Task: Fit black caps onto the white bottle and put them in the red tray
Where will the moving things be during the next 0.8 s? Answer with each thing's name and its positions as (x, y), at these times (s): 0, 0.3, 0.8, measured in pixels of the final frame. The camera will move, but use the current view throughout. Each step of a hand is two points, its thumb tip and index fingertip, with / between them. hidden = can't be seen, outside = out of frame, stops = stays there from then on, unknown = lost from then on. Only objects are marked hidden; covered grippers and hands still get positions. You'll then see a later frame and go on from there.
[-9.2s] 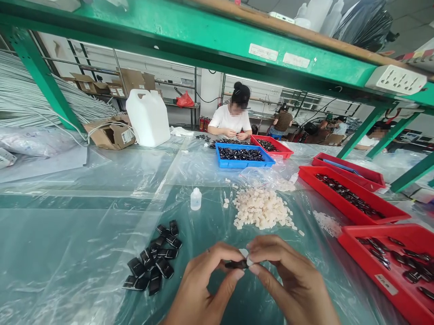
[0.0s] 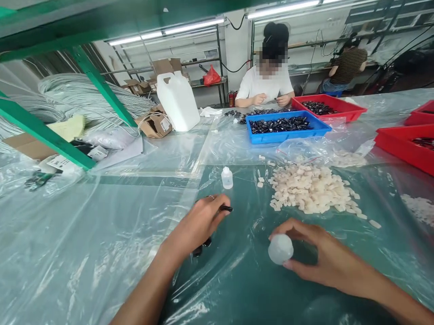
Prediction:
small white squeeze bottle: (281, 249) (295, 231) (300, 228)
black plastic cap: (226, 209) (252, 232) (262, 230)
left hand: (230, 213)/(231, 209) (256, 231)/(256, 232) (262, 235)/(280, 224)
right hand: (285, 259)/(277, 242) (294, 244)/(290, 229) (299, 245)/(296, 221)

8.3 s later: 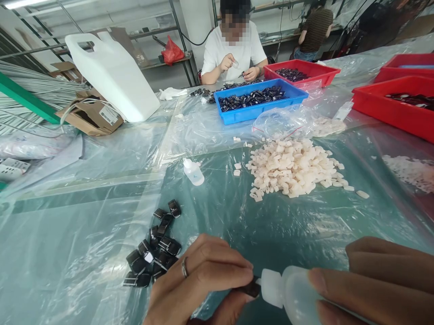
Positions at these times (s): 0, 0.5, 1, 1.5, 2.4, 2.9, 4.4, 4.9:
small white squeeze bottle: hidden (327, 219) (256, 245) stops
black plastic cap: hidden hidden (221, 276) (213, 322) (179, 297) (189, 284) (194, 270) (206, 286)
small off-white plastic insert: hidden hidden hidden hidden outside (180, 290) (202, 259) hidden

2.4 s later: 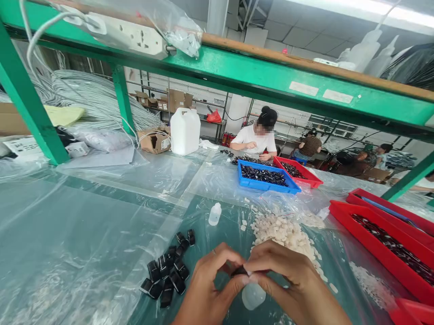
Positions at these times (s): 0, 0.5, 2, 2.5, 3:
black plastic cap: (239, 272) (240, 271) (244, 264) (249, 273) (254, 283)
small off-white plastic insert: (248, 270) (248, 262) (249, 260) hidden hidden
left hand: (250, 271)/(247, 279) (247, 272)/(244, 279) (249, 269)/(248, 267) unknown
right hand: (251, 272)/(245, 275) (254, 267)/(253, 271) (325, 233)/(324, 226) (337, 241)/(338, 237) (289, 287)/(286, 293)

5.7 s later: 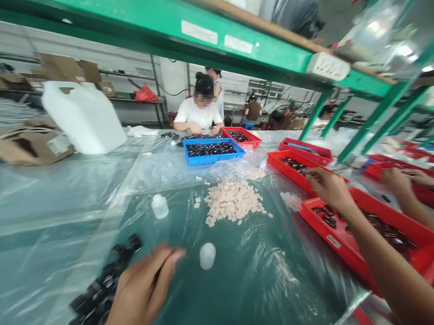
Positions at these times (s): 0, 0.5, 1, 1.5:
small white squeeze bottle: (207, 255) (207, 255) (221, 240) (219, 242)
black plastic cap: hidden hidden (181, 235) (192, 254)
left hand: (168, 250)/(178, 246) (137, 282)/(141, 267) (190, 239)/(189, 234) (204, 257)/(201, 260)
right hand: (301, 175)/(300, 176) (212, 273)/(204, 250) (219, 247)/(212, 233) (218, 250)/(216, 236)

